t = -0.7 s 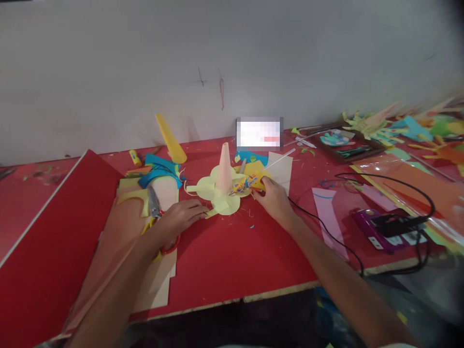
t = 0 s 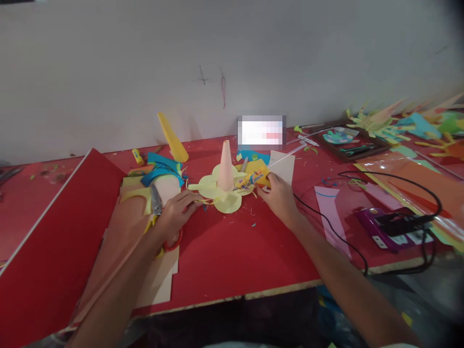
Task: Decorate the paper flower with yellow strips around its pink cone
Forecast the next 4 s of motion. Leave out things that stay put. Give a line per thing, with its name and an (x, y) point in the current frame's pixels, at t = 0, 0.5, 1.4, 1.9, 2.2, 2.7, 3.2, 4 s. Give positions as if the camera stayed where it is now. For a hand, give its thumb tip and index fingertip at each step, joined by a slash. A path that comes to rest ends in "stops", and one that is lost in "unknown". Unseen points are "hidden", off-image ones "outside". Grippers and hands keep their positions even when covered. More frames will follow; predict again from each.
pale yellow paper strip: (206, 200) (207, 192) (213, 196) (222, 200) (223, 202) (226, 210) stops
left hand: (199, 202)/(203, 201) (199, 198)/(201, 198) (206, 202)/(213, 197) (219, 214)/(223, 213) (220, 216)/(226, 216) (227, 216)/(227, 205) stops
right hand: (258, 185)/(262, 182) (258, 185)/(264, 182) (256, 185)/(263, 183) (252, 187)/(259, 185) (249, 188)/(256, 185) (249, 188)/(254, 185) (248, 188)/(253, 185) (250, 189)/(252, 181)

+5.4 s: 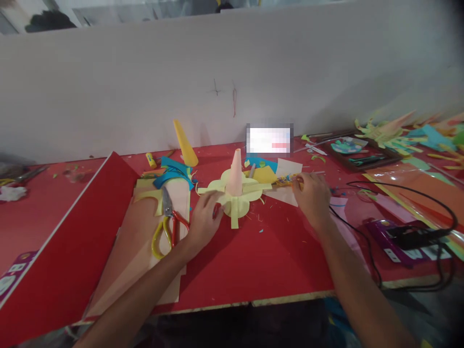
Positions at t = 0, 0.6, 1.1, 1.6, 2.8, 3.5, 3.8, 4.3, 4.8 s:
pale yellow paper flower with pink cone: (233, 191) (224, 176) (222, 176) (220, 175) (232, 189) stops
pale yellow paper strip: (234, 214) (229, 201) (225, 202) (224, 201) (238, 211) stops
left hand: (222, 204)/(225, 194) (224, 151)/(219, 148) (222, 153)/(216, 150) (219, 153)/(213, 150) (222, 209)/(232, 203) stops
right hand: (294, 179)/(295, 180) (284, 181)/(281, 183) (250, 178)/(254, 181) (247, 172)/(250, 173) (245, 190)/(242, 195) (239, 197)/(241, 198) stops

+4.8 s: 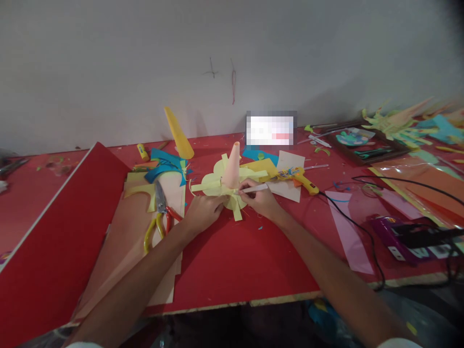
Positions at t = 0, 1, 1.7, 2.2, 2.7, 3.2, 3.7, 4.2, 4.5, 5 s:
pale yellow paper flower with pink cone: (231, 185) (230, 183) (231, 184) (230, 186) (232, 181) (203, 153) (229, 178) (228, 181) (226, 180) (223, 178)
pale yellow paper strip: (236, 207) (235, 207) (236, 206) (235, 208) (235, 207) (215, 181) (233, 205) (230, 208) (229, 207) (227, 205)
white pen: (255, 189) (271, 190) (255, 193) (255, 184) (255, 189) (255, 189) (255, 189) (255, 189) (255, 189) (254, 184)
left hand: (217, 204)/(227, 199) (218, 203)/(227, 197) (218, 203)/(228, 198) (218, 203)/(228, 197) (236, 175)/(230, 155) (199, 139)/(189, 129) (231, 172)/(225, 162) (231, 176)/(228, 167) (228, 175)/(225, 165) (225, 172)/(222, 162)
right hand: (238, 192)/(240, 194) (262, 177)/(257, 171) (255, 181)/(251, 178) (252, 185)/(260, 204) (265, 180)/(276, 200) (275, 174)/(273, 195) (266, 179)/(268, 198) (263, 181)/(271, 200) (261, 183)/(269, 201) (254, 191)/(257, 191)

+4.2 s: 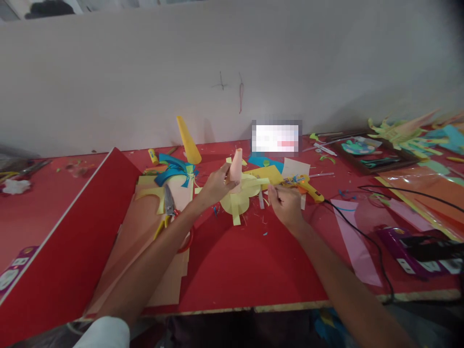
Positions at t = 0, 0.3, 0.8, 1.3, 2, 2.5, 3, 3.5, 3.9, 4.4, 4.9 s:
pale yellow paper flower with pink cone: (234, 187) (233, 185) (229, 183) (223, 175) (228, 181) (224, 180) stops
pale yellow paper strip: (236, 213) (235, 212) (233, 210) (232, 200) (235, 208) (230, 203) (232, 210) hidden hidden hidden hidden
white pen: (261, 196) (261, 196) (260, 190) (262, 183) (278, 189) (283, 182) (269, 182) (268, 186) (269, 185) (266, 189) (262, 195)
left hand: (237, 182)/(235, 172) (234, 180)/(232, 170) (232, 178)/(229, 168) (223, 167)/(218, 158) (232, 176)/(229, 163) (226, 175)/(222, 168) (235, 193)/(240, 194) (232, 202)/(240, 201) stops
right hand: (269, 187)/(276, 206) (267, 189)/(274, 207) (260, 196)/(263, 197) (261, 195)/(258, 189) (269, 186)/(267, 182) (263, 183)/(264, 185) (254, 187)/(255, 191) (255, 191)/(255, 191) (255, 191)/(254, 192) (254, 193)/(254, 195) (253, 195)/(249, 197)

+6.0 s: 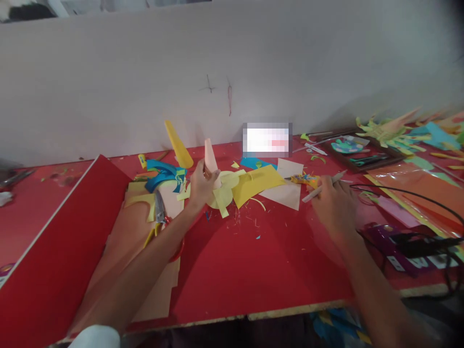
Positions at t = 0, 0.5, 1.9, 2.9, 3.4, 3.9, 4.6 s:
pale yellow paper flower with pink cone: (215, 183) (227, 195) (226, 196) (223, 191) stops
pale yellow paper strip: (222, 207) (230, 220) (229, 221) (225, 218) (225, 216) (228, 217) (229, 218)
white pen: (322, 188) (255, 192) (260, 188) (274, 186) (270, 185) (252, 190) (240, 192)
left hand: (219, 169)/(212, 160) (224, 192)/(224, 172) (194, 171)/(200, 166) (227, 191)/(222, 173) (217, 183)/(214, 170) (214, 213)/(225, 207) (212, 213)/(221, 211)
right hand: (311, 188)/(315, 184) (244, 188)/(247, 178) (260, 183)/(247, 185) (252, 189)/(251, 188) (248, 191)/(250, 193) (233, 197)/(236, 198) (229, 202)/(231, 203)

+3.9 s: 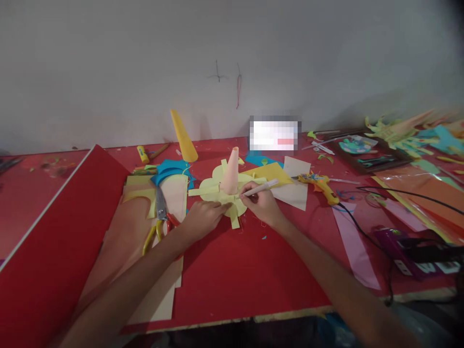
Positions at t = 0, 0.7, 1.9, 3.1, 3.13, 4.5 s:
white pen: (260, 189) (247, 190) (245, 192) stops
right hand: (240, 196)/(243, 196) (234, 200)/(237, 202) (229, 200)/(237, 205) stops

